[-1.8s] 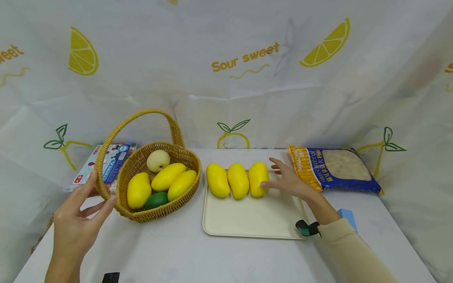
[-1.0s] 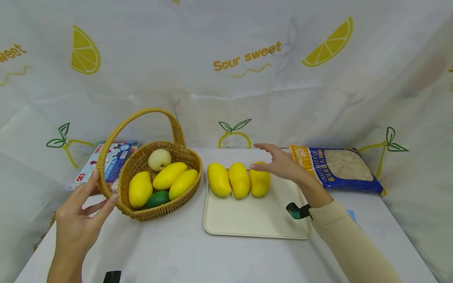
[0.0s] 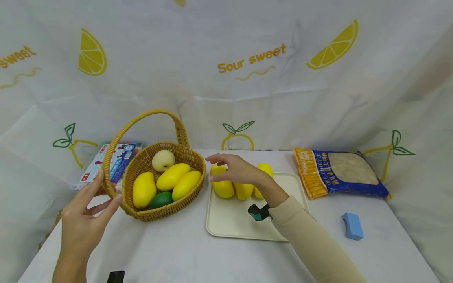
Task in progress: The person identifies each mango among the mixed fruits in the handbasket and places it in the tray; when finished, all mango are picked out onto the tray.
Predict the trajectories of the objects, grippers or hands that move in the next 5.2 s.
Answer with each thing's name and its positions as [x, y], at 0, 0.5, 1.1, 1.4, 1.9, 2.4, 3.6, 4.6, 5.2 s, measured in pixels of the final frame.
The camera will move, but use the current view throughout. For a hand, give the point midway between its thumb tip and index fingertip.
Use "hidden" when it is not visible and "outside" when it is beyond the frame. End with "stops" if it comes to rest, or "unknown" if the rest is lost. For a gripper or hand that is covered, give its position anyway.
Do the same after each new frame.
yellow mango: [186, 185] [186, 185] [186, 185] [186, 185] [184, 186] [183, 187] [179, 172] [200, 163] [248, 156]
right hand: [212, 170] [191, 168] [179, 177] [179, 181] [181, 189] [180, 189] [176, 163] [198, 164] [246, 156]

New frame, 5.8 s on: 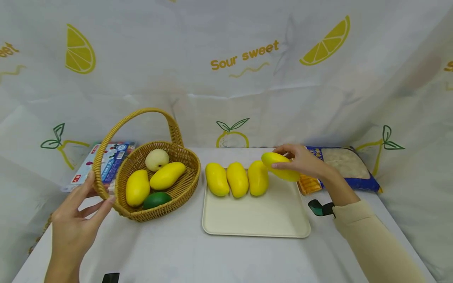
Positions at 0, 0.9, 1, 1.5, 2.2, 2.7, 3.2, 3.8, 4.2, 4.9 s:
yellow mango: [281, 167] [287, 180] [287, 181] [280, 184] [279, 180] stops
right hand: [277, 161] [284, 171] [284, 172] [282, 172] [283, 176] [280, 174] [280, 174] [282, 171] [281, 166] [263, 163]

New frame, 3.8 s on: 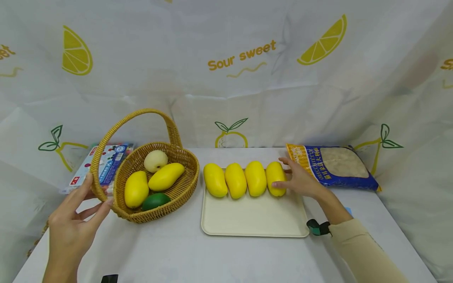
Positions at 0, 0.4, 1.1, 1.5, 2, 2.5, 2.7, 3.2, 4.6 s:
right hand: [281, 171] [280, 166] [261, 163] [236, 167] [200, 176] [171, 173] [166, 172] [167, 173] [167, 181]

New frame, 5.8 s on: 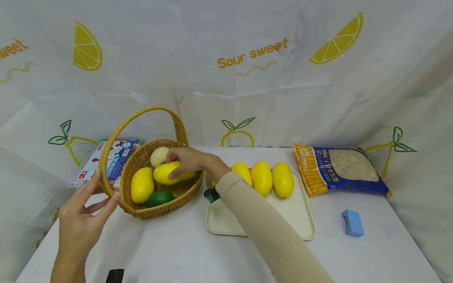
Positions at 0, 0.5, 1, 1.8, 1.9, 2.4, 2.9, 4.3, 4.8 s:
yellow mango: [173, 173] [177, 163] [205, 157] [244, 168] [247, 169] [252, 185] [246, 196] [234, 215] [231, 216]
right hand: [172, 172] [176, 160] [203, 152] [245, 160] [247, 161] [249, 177] [247, 189] [238, 210] [237, 210]

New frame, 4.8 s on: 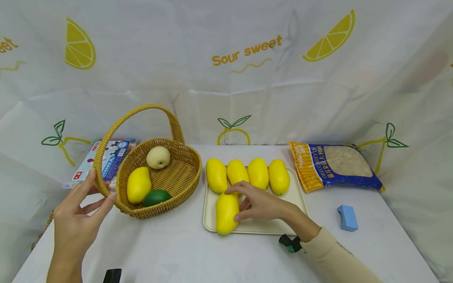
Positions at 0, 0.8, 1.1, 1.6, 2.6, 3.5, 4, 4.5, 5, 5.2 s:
right hand: [234, 207] [234, 205] [236, 203] [237, 192] [182, 179] [146, 179] [140, 178] [135, 181] stops

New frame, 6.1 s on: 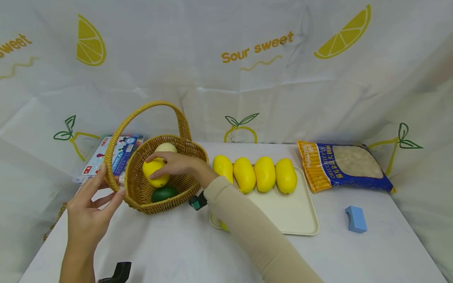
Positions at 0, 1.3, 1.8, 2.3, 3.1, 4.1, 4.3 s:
yellow mango: [156, 172] [205, 152] [235, 159] [251, 170] [264, 203] [260, 211] [259, 211]
right hand: [151, 170] [205, 150] [237, 158] [255, 170] [269, 201] [269, 212] [268, 211]

